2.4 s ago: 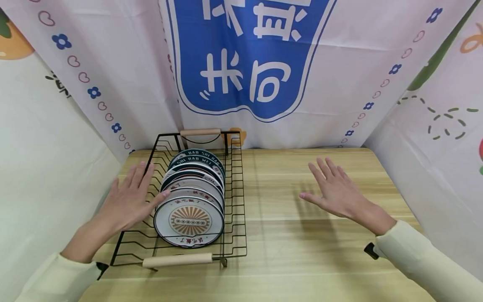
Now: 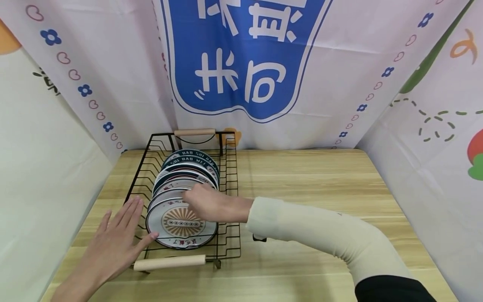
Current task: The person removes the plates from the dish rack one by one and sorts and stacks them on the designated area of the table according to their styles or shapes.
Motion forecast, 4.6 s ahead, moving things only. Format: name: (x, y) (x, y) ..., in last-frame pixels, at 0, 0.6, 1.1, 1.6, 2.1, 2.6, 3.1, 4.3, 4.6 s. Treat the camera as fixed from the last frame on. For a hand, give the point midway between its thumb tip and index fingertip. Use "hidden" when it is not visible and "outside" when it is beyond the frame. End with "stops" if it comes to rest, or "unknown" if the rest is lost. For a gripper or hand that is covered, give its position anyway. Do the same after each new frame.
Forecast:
white plate with orange sunburst: (182, 223) (189, 208) (209, 172) (247, 136) (276, 137) (273, 158) (267, 165) (261, 170) (262, 171)
right hand: (181, 205) (193, 193) (220, 162) (262, 132) (288, 134) (284, 156) (276, 163) (273, 175) (275, 172)

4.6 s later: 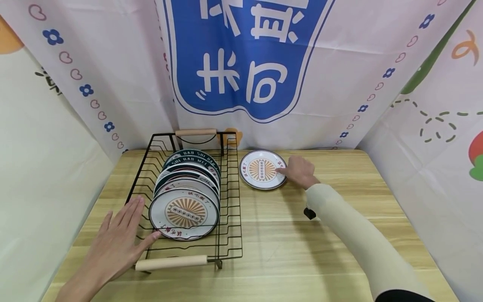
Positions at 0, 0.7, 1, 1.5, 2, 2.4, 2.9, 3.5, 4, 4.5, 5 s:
white plate with orange sunburst: (184, 214) (184, 214) (184, 214) (184, 214) (184, 214) (183, 213) (183, 214) (183, 213) (188, 206) (190, 194) (201, 168)
right hand: (276, 172) (248, 161) (218, 169) (185, 198) (180, 200) (180, 198) (184, 199) (183, 199) (190, 194) (196, 181) (211, 159)

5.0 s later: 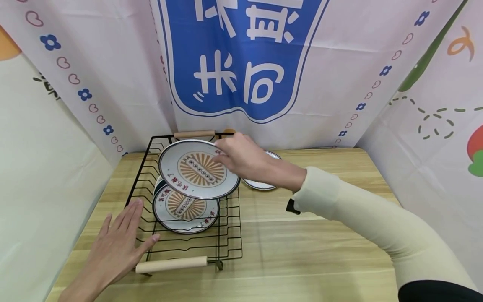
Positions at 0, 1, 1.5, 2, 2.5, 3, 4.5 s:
white plate with orange sunburst: (199, 169) (267, 134) (277, 149) (277, 158) (275, 162) (272, 166) (262, 169)
right hand: (208, 160) (276, 132) (286, 146) (285, 155) (284, 161) (282, 166) (274, 171)

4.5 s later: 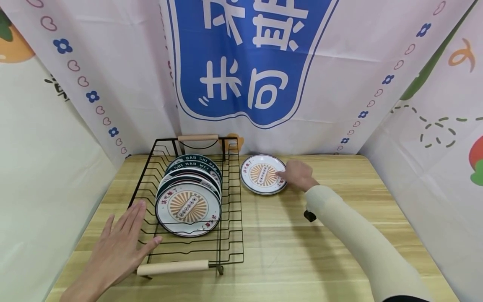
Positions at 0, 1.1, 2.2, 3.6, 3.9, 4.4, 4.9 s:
white plate with orange sunburst: (188, 208) (188, 208) (188, 207) (186, 207) (187, 205) (191, 194) (203, 167)
right hand: (276, 176) (227, 167) (186, 191) (186, 195) (187, 192) (194, 179) (212, 154)

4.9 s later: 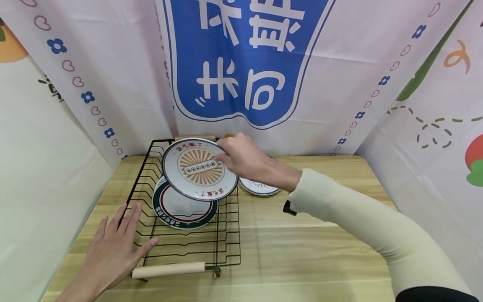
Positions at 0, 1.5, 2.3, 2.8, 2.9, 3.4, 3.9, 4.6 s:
white plate with orange sunburst: (200, 169) (273, 144) (274, 165) (270, 170) (269, 172) (262, 174) stops
right hand: (208, 155) (281, 140) (283, 161) (282, 170) (280, 172) (274, 178) (273, 179) (274, 168)

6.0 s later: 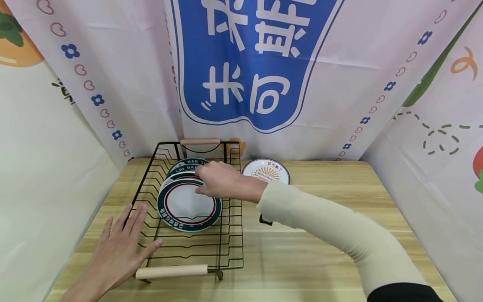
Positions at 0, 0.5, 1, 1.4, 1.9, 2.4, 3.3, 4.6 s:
white plate with green rim and red ring: (189, 204) (189, 204) (189, 203) (189, 202) (191, 193) (205, 178) (278, 145) (329, 177)
right hand: (191, 186) (187, 190) (187, 188) (188, 190) (194, 181) (213, 168) (287, 138) (337, 177)

